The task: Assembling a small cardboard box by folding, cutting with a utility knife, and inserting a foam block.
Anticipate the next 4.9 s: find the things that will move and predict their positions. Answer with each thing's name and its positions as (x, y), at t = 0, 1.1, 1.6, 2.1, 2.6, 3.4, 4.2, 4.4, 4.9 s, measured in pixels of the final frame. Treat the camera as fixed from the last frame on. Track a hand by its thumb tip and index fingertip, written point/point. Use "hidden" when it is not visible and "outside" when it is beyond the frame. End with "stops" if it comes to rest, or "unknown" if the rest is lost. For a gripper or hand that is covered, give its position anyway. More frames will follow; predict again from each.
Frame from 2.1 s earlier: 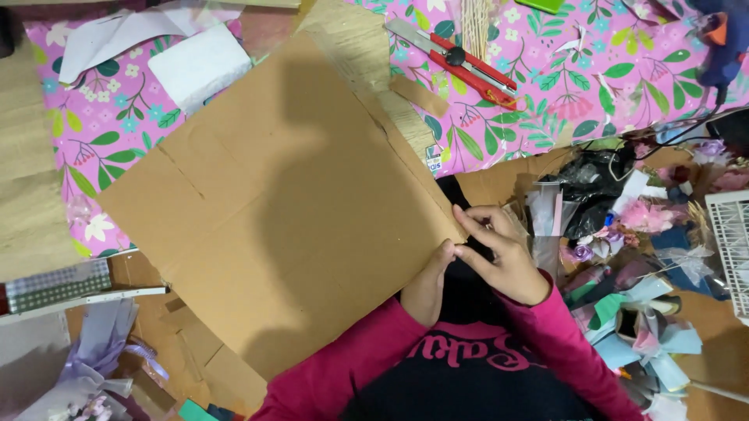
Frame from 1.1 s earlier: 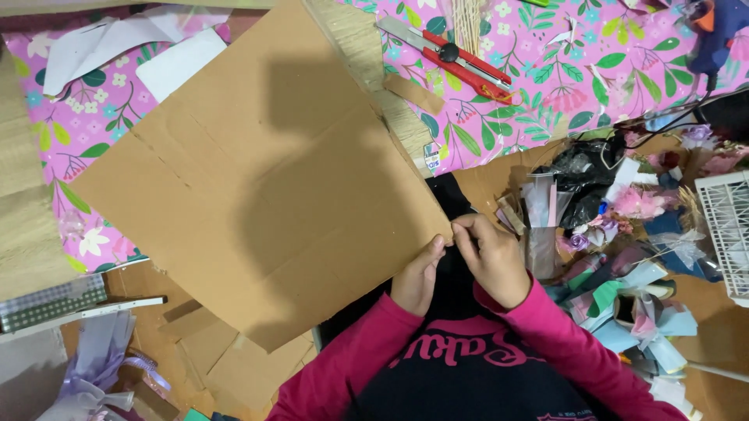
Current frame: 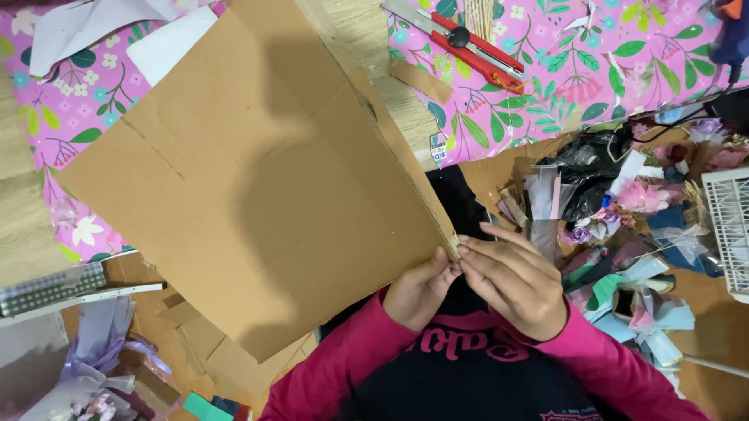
large brown cardboard sheet with printed side: (260, 178) (256, 173) (255, 173) (255, 176) (252, 198) (351, 134) (408, 225) (389, 211) (395, 272)
left hand: (447, 239)/(451, 248) (445, 237)/(454, 242) (436, 233)/(445, 239) (434, 230)/(441, 221) (426, 239)/(398, 202) (366, 287)/(374, 270) (374, 296)/(351, 186) (353, 296)/(335, 192) (325, 364)/(365, 227)
right hand: (459, 261)/(456, 257) (453, 236)/(452, 236) (444, 220)/(439, 218) (454, 189)/(450, 194) (450, 48)/(447, 49) (497, 153)/(498, 122) (483, 198)/(469, 169) (463, 195)/(449, 161) (449, 241)/(436, 194)

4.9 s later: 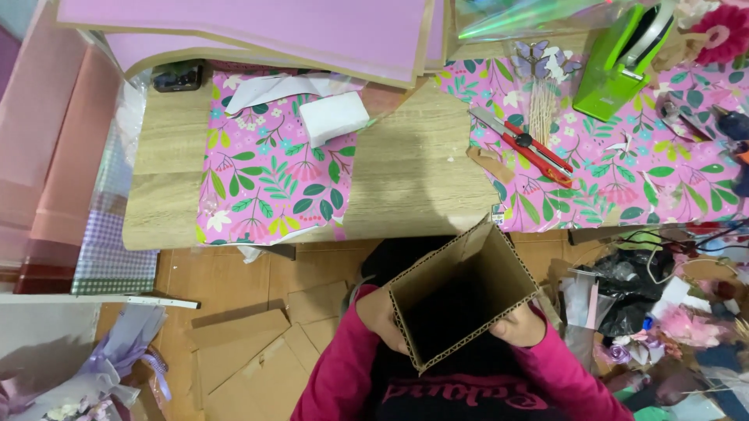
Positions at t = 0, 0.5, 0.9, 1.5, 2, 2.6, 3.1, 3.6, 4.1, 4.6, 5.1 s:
large brown cardboard sheet with printed side: (462, 295) (432, 331) (426, 313) (478, 291) (485, 293) (481, 294) (464, 296) (456, 281) (332, 288) (400, 230) (455, 200)
small brown cardboard strip: (490, 164) (490, 164) (490, 164) (490, 164) (490, 164) (490, 164) (490, 164) (490, 164) (492, 169) (551, 150) (627, 155)
left hand: (401, 349)/(449, 250) (423, 326)/(454, 265) (360, 309)/(402, 303) (386, 291)/(397, 277) (376, 280)/(400, 256) (460, 321)/(459, 275) (414, 304)/(411, 253) (402, 301)/(407, 248) (281, 339)/(253, 265) (378, 274)/(365, 235) (421, 210)/(450, 204)
right hand: (504, 285)/(500, 244) (463, 332)/(473, 276) (433, 346)/(450, 272) (499, 322)/(513, 264) (504, 317)/(515, 278) (573, 365)/(608, 259) (494, 295)/(498, 241) (492, 246)/(483, 234) (523, 194)/(531, 186) (557, 157)/(559, 153) (593, 270)/(596, 206)

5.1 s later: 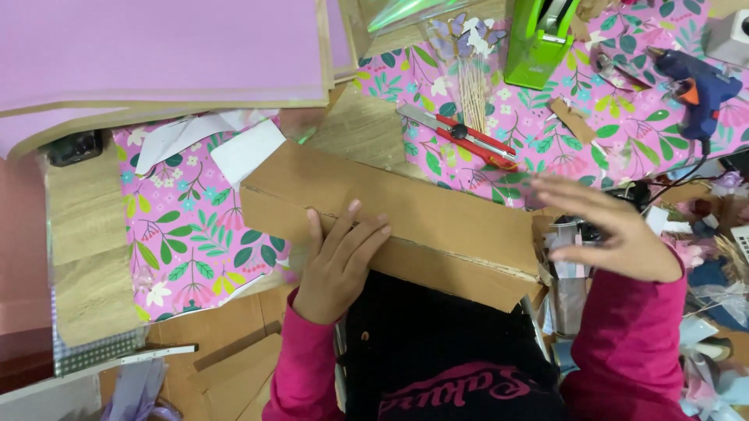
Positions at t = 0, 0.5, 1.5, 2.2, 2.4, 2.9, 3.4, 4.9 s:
large brown cardboard sheet with printed side: (392, 222) (425, 186) (419, 170) (435, 155) (437, 155) (435, 158) (412, 219) (419, 259)
left hand: (359, 240)/(386, 229) (360, 248)/(363, 216) (354, 251)/(303, 213) (366, 273)/(320, 224) (373, 274)/(325, 224) (361, 253)/(346, 227) (331, 274)/(299, 231) (410, 306)/(430, 236)
right hand: (549, 263)/(538, 198) (546, 208)/(545, 203) (400, 336)/(391, 282) (389, 303)/(386, 275) (394, 300)/(391, 286) (400, 290)/(399, 286) (512, 225)/(526, 201) (447, 306)/(469, 219)

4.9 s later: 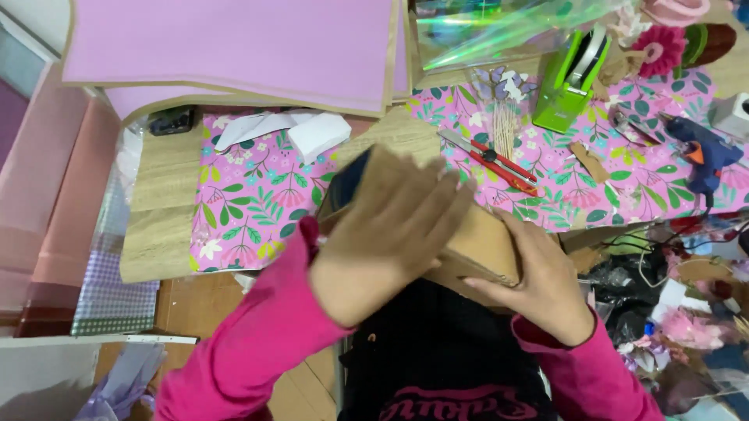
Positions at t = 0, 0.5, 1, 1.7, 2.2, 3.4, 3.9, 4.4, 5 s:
large brown cardboard sheet with printed side: (451, 228) (474, 237) (490, 239) (505, 259) (587, 213) (598, 279) (519, 227) (458, 200) (409, 190)
left hand: (439, 263)/(471, 185) (475, 270)/(421, 190) (491, 273)/(444, 206) (494, 291)/(453, 211) (474, 314)/(468, 225) (512, 244)/(517, 210) (369, 192)/(381, 172) (474, 259)/(425, 221) (378, 204)/(379, 191)
right hand: (466, 283)/(495, 210) (464, 289)/(484, 243) (500, 276)/(511, 248) (534, 277)/(528, 268) (656, 239)/(648, 203) (682, 283)/(659, 263) (599, 245)/(584, 227) (531, 234)/(513, 232) (563, 266)/(560, 244)

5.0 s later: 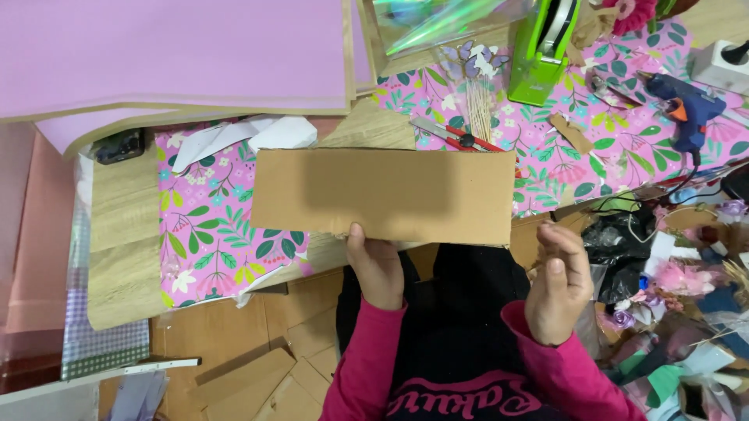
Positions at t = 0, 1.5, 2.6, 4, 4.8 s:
large brown cardboard sheet with printed side: (384, 195) (407, 264) (466, 274) (456, 271) (471, 265)
white foam block: (284, 136) (328, 138) (479, 259) (455, 268) (474, 269)
left hand: (352, 217)/(353, 199) (376, 331)/(360, 274) (446, 312)/(432, 243) (472, 306)/(432, 243) (491, 303)/(427, 256)
right hand: (555, 258)/(549, 232) (346, 177)/(323, 114) (494, 287)/(470, 248) (465, 309)/(448, 252) (533, 307)/(545, 280)

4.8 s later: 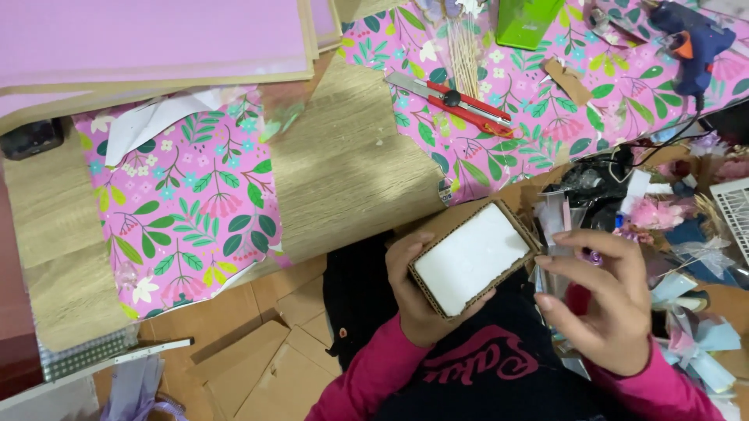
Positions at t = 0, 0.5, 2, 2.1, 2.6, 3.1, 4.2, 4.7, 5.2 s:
large brown cardboard sheet with printed side: (468, 251) (404, 222) (501, 230) (503, 228) (498, 221) (472, 241) (489, 262) (475, 256) (491, 216)
white foam block: (473, 258) (377, 196) (475, 248) (476, 249) (457, 244) (436, 254) (491, 268) (481, 266) (504, 210)
left hand: (491, 290)/(418, 246) (391, 221)/(339, 200) (481, 309)/(420, 233) (481, 309)/(412, 228) (465, 281)/(406, 237) (443, 290)/(378, 252) (501, 313)/(447, 257) (484, 311)/(446, 247) (468, 264)/(440, 171)
right hand: (537, 291)/(550, 261) (408, 286)/(452, 210) (499, 241)/(477, 233) (500, 243)/(479, 237) (483, 269)/(474, 261) (556, 266)/(548, 231) (476, 311)/(538, 247) (480, 308)/(509, 216) (529, 248)/(520, 165)

